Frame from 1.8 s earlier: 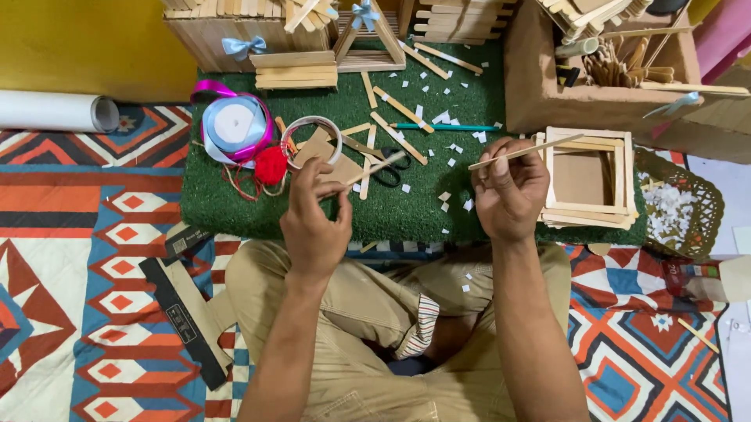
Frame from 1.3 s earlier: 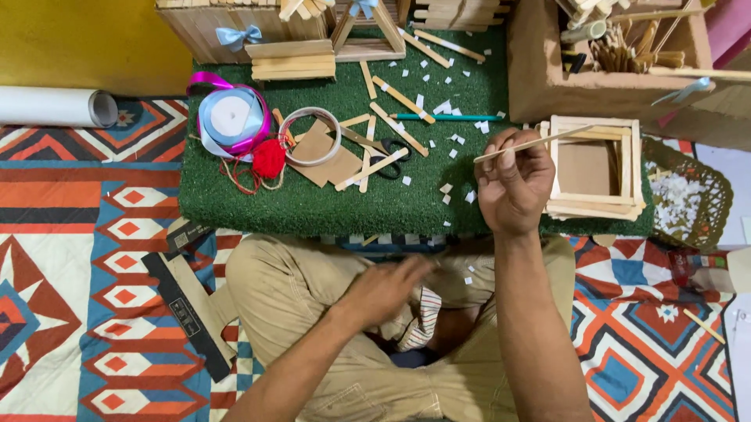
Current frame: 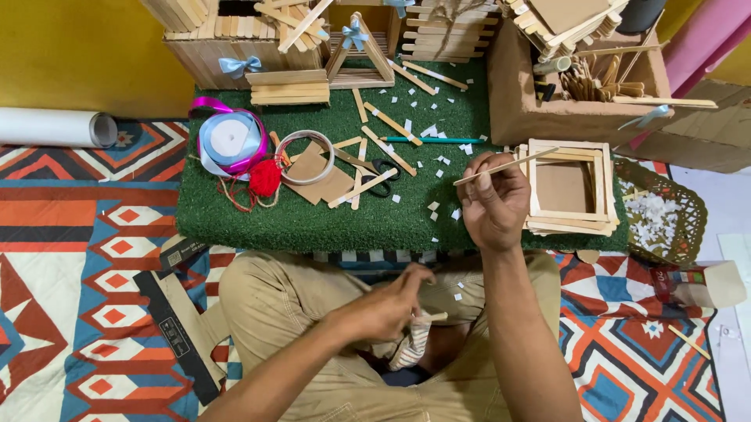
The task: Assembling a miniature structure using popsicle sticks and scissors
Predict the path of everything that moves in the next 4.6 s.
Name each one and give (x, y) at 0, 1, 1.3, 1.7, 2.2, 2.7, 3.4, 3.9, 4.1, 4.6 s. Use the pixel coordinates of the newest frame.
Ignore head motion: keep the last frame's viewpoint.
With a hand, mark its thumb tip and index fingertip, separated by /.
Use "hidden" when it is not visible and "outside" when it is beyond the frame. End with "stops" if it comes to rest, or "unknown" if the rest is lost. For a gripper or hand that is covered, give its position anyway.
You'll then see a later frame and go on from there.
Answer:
pale popsicle stick: (507, 165) (464, 143) (462, 150) (459, 150) (465, 177) (470, 177) (471, 136) (461, 128) (464, 134) (460, 141)
pale popsicle stick: (432, 318) (377, 115) (369, 114) (374, 112) (369, 141) (378, 143) (389, 119) (385, 121) (390, 125) (385, 121)
left hand: (395, 319)/(424, 277) (381, 120)/(318, 96) (382, 122)/(321, 101) (401, 133)/(338, 99) (400, 153)/(331, 117) (406, 160)/(347, 122) (412, 144)/(351, 107) (408, 140)/(356, 113) stops
right hand: (485, 172)/(488, 173) (439, 150)/(439, 152) (445, 151)/(445, 157) (439, 154)/(439, 159) (435, 177)/(444, 182) (439, 175)/(444, 178) (450, 153)/(453, 155) (431, 154)/(428, 142) (425, 159)/(426, 145) (418, 164)/(422, 155)

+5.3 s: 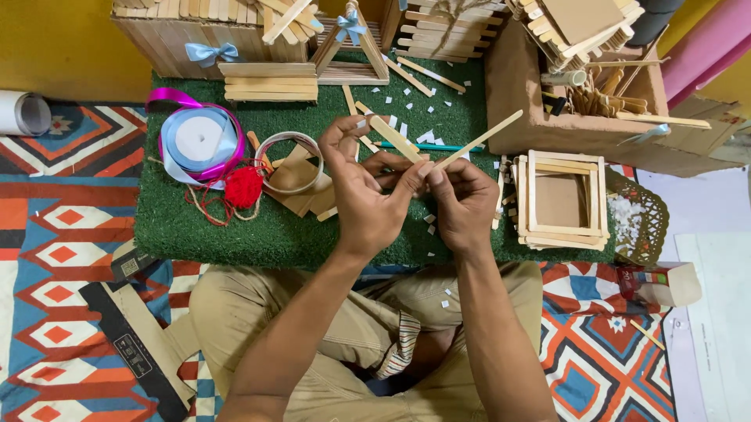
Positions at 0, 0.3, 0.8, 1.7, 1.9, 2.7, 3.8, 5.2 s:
pale popsicle stick: (476, 142) (483, 153) (481, 151) (472, 150) (476, 164) (455, 156) (456, 155) (466, 170)
pale popsicle stick: (399, 142) (401, 143) (409, 149) (408, 129) (403, 121) (390, 122) (380, 122) (379, 125)
left hand: (423, 159)/(357, 117) (428, 162)/(362, 127) (432, 168)/(373, 108) (432, 171)/(390, 106) (424, 162)/(380, 101) (405, 155)/(356, 94) (413, 160)/(356, 78) (409, 167)/(342, 85)
right hand: (434, 170)/(429, 175) (433, 169)/(429, 168) (429, 171)/(427, 173) (428, 173)/(428, 183) (424, 176)/(425, 170) (445, 162)/(440, 156) (527, 205)/(477, 140) (736, 94)/outside

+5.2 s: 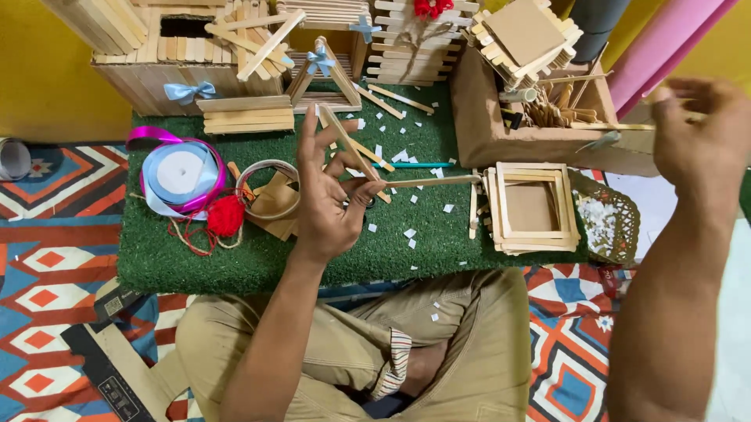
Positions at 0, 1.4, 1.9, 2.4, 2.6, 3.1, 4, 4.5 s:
pale popsicle stick: (432, 181) (426, 175) (419, 174) (419, 174) (419, 174) (418, 173) (414, 171) (412, 169)
right hand: (661, 99)/(673, 92) (647, 119)/(648, 109) (639, 103)/(656, 93) (566, 134)/(579, 103) (592, 117)/(583, 108) (613, 70)/(601, 78) (609, 100)/(601, 80) (601, 98)/(598, 79)

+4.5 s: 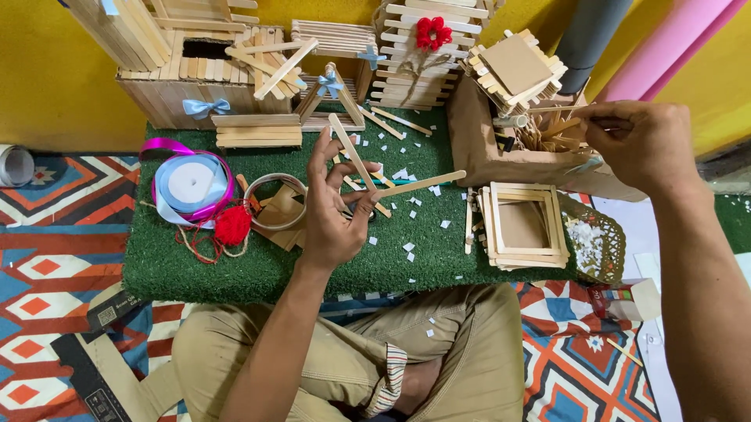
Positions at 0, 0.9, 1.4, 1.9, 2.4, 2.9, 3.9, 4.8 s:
pale popsicle stick: (419, 184) (418, 182) (416, 180) (418, 208) (418, 236) stops
pale popsicle stick: (352, 154) (351, 154) (347, 153) (380, 170) (384, 191) stops
darker tan popsicle stick: (563, 127) (566, 129) (564, 126) (586, 138) (485, 226) (467, 235) (501, 281) (632, 266)
darker tan popsicle stick: (563, 124) (566, 127) (564, 124) (589, 130) (487, 221) (467, 232) (466, 235) (501, 182)
left hand: (376, 196)/(329, 132) (376, 194)/(327, 135) (375, 195)/(324, 135) (389, 207)/(370, 146) (410, 218)/(382, 157) (436, 251)/(420, 184) (431, 247)/(408, 194) (443, 186)/(443, 146)
right hand: (588, 127)/(585, 110) (592, 128)/(600, 115) (592, 128)/(594, 114) (636, 164)/(661, 156) (543, 240)/(555, 223) (527, 237)/(524, 215) (518, 260)/(516, 209) (630, 259)/(655, 216)

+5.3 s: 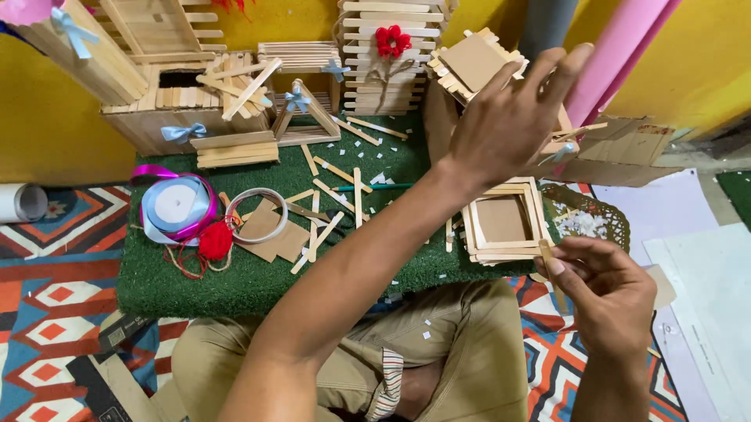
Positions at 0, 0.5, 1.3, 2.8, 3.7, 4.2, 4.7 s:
pale popsicle stick: (358, 198) (358, 198) (358, 198) hidden (327, 268) (334, 262) (336, 222)
darker tan popsicle stick: (553, 275) (483, 251) (474, 233) (444, 242) (461, 264) (460, 254) (441, 256)
left hand: (551, 91)/(577, 43) (400, 233)/(398, 195) (365, 230)/(340, 178) (348, 236)/(343, 180) (339, 237)/(338, 210) (343, 242)/(342, 203) (343, 245)/(336, 193)
right hand: (557, 270)/(567, 245) (501, 237)/(495, 220) (470, 235)/(454, 240) (435, 242)/(431, 242) (433, 253)/(432, 249) (435, 246)/(433, 244) (428, 251)/(424, 235)

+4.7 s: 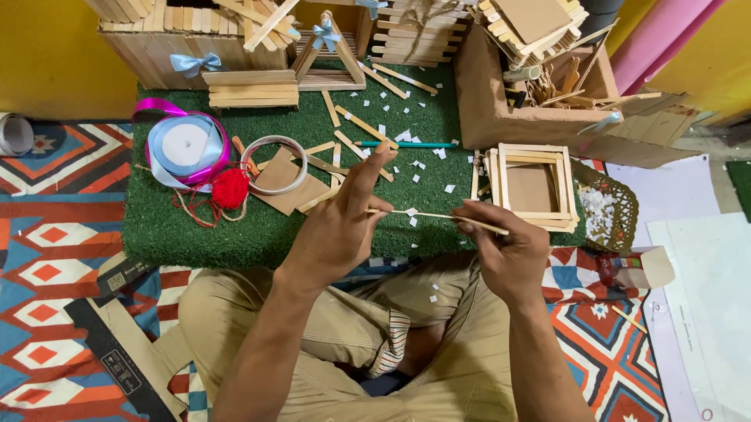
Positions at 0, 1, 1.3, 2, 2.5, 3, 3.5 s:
pale popsicle stick: (417, 213) (390, 183) (386, 189) (385, 188) (383, 180) stops
pale popsicle stick: (379, 181) (384, 100) (384, 114) (377, 115) (368, 105) (361, 106) (357, 100)
darker tan popsicle stick: (481, 225) (468, 184) (457, 185) (455, 182) (457, 167) (458, 163) (453, 173)
left hand: (379, 206)/(384, 147) (415, 206)/(360, 136) (408, 211)/(362, 140) (405, 209)/(368, 150) (414, 200)/(367, 147) (412, 199)/(361, 147) (417, 205)/(357, 141)
right hand: (466, 218)/(466, 201) (436, 218)/(436, 200) (435, 206)/(434, 210) (430, 200)/(433, 206) (424, 208)/(425, 211) (438, 203)/(431, 204) (427, 205)/(427, 205)

